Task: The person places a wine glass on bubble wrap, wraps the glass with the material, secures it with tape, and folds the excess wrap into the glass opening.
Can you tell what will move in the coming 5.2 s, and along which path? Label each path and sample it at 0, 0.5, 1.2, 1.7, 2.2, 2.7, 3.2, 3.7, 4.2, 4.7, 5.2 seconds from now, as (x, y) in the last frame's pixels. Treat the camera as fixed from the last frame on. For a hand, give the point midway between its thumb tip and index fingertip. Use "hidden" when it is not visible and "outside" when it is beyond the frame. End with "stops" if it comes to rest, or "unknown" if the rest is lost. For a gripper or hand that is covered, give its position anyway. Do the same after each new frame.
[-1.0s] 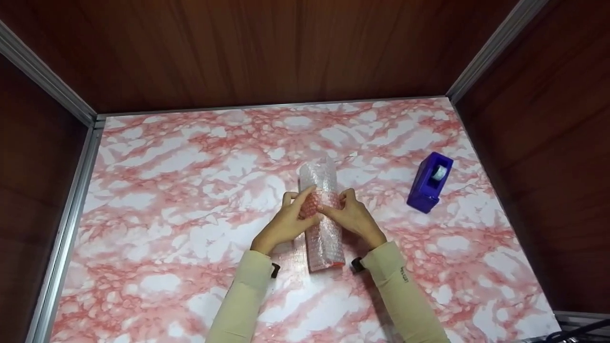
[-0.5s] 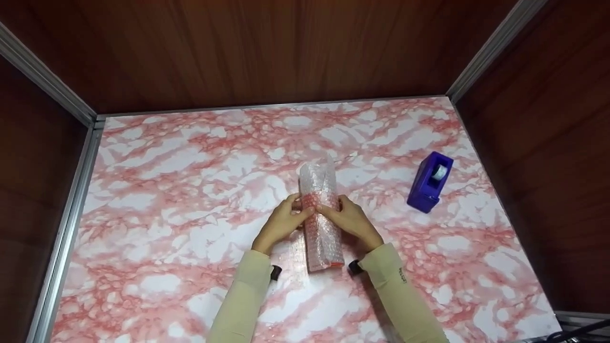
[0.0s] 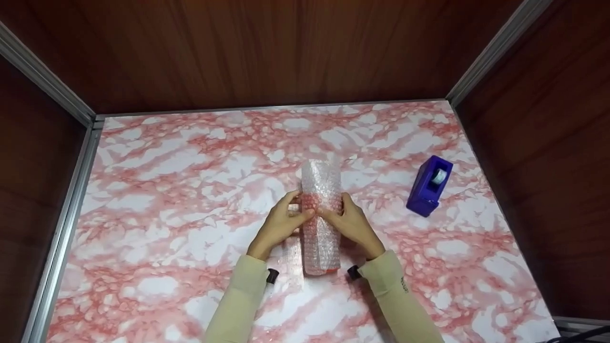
left hand: (314, 196) (315, 199) (317, 207) (319, 208) (328, 211) (329, 212) (330, 212) (332, 215) (327, 211) (329, 212) (327, 222)
right hand: (330, 198) (333, 199) (335, 207) (344, 205) (344, 211) (341, 212) (339, 214) (346, 210) (332, 211) (334, 213) (331, 217)

